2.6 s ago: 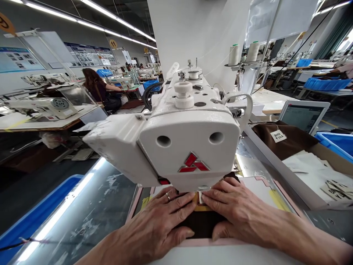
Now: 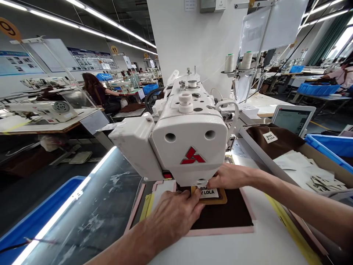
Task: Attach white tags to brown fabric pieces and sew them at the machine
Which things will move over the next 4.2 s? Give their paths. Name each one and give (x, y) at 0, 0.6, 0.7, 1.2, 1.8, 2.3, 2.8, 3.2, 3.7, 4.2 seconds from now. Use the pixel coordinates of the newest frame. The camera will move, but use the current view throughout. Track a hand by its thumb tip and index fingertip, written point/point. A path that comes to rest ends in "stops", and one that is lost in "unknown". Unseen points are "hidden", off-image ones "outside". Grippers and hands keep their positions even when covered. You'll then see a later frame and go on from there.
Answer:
brown fabric piece: (215, 213) (202, 220) (203, 215) (201, 216) (199, 215) (199, 216) (198, 215) (198, 216) (199, 216) (197, 202)
white BIMBA Y LOLA tag: (208, 193) (207, 191) (204, 192) (203, 193) (201, 193) (202, 195) (202, 195) (201, 194) (202, 195) hidden
left hand: (201, 205)/(201, 192) (195, 205)/(197, 207) (191, 202)/(197, 200) (184, 205)/(193, 201) (183, 206)/(194, 199) (183, 205)/(194, 200) (184, 205)/(193, 199) (183, 206)/(194, 200) (185, 206)/(194, 200) (184, 197)/(192, 191)
right hand: (210, 185)/(214, 188) (212, 210)/(218, 220) (213, 192)/(215, 204) (209, 192)/(210, 197) (204, 214)/(201, 197) (207, 217)/(201, 198) (206, 221)/(202, 199) (206, 218)/(200, 198) (207, 218)/(201, 200) (207, 198)/(204, 193)

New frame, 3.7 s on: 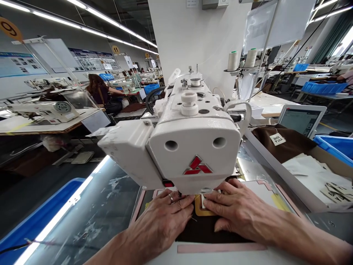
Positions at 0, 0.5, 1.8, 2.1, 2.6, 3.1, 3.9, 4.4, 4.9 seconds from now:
brown fabric piece: (203, 227) (200, 211) (195, 228) (198, 232) (197, 230) (199, 229) (199, 226) stops
white BIMBA Y LOLA tag: (205, 202) hidden (193, 201) (200, 199) (201, 198) (199, 198) (193, 201) (193, 199) (195, 199)
left hand: (188, 215)/(197, 208) (186, 205)/(195, 198) (163, 224)/(171, 210) (196, 223)/(201, 202) (196, 223)/(203, 201) (191, 227)/(202, 202) (190, 232)/(204, 206) (189, 231)/(202, 208) (186, 227)/(202, 207)
right hand: (211, 227)/(205, 207) (211, 205)/(208, 200) (233, 243)/(223, 236) (212, 238)/(199, 213) (200, 236)/(196, 217) (207, 225)/(200, 217) (217, 236)/(206, 222) (204, 239)/(200, 221) (204, 243)/(203, 223)

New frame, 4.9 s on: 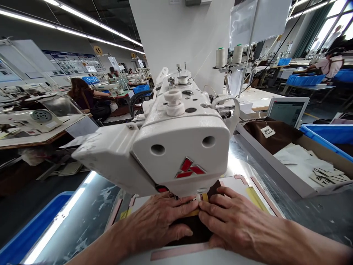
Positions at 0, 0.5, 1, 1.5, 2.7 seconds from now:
brown fabric piece: (196, 228) (207, 222) (207, 222) (207, 221) (191, 211)
left hand: (186, 229)/(201, 206) (186, 227)/(199, 203) (185, 227)/(199, 203) (186, 224)/(199, 201) (156, 223)/(166, 205)
right hand: (205, 244)/(203, 223) (241, 233)/(230, 221) (239, 228)/(231, 222) (239, 229)/(230, 223) (255, 226)/(244, 219)

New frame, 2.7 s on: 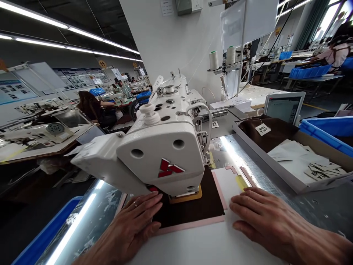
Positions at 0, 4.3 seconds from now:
brown fabric piece: (188, 211) (182, 225)
left hand: (154, 223)/(163, 205) (161, 262)/(168, 234)
right hand: (240, 221)/(235, 217) (239, 234)/(238, 237)

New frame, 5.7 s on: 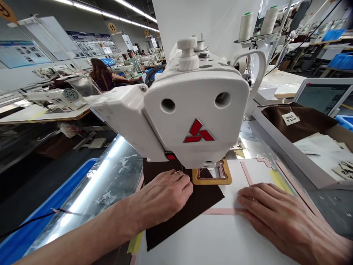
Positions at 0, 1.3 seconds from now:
left hand: (181, 188)/(184, 192) (160, 227)/(172, 194)

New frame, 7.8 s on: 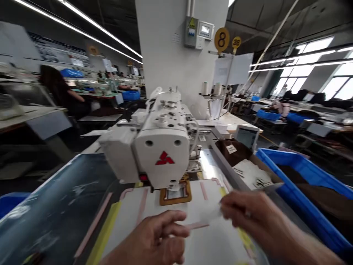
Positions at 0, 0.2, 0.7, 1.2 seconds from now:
thin white backing sheet: (214, 213) (177, 247) (173, 219) (173, 201)
left hand: (182, 242)/(184, 224) (181, 231)/(178, 247) (160, 248)/(167, 229) outside/(169, 211)
right hand: (224, 205)/(224, 214) (188, 238)/(185, 241) (189, 215)/(180, 212) (179, 261)/(177, 218)

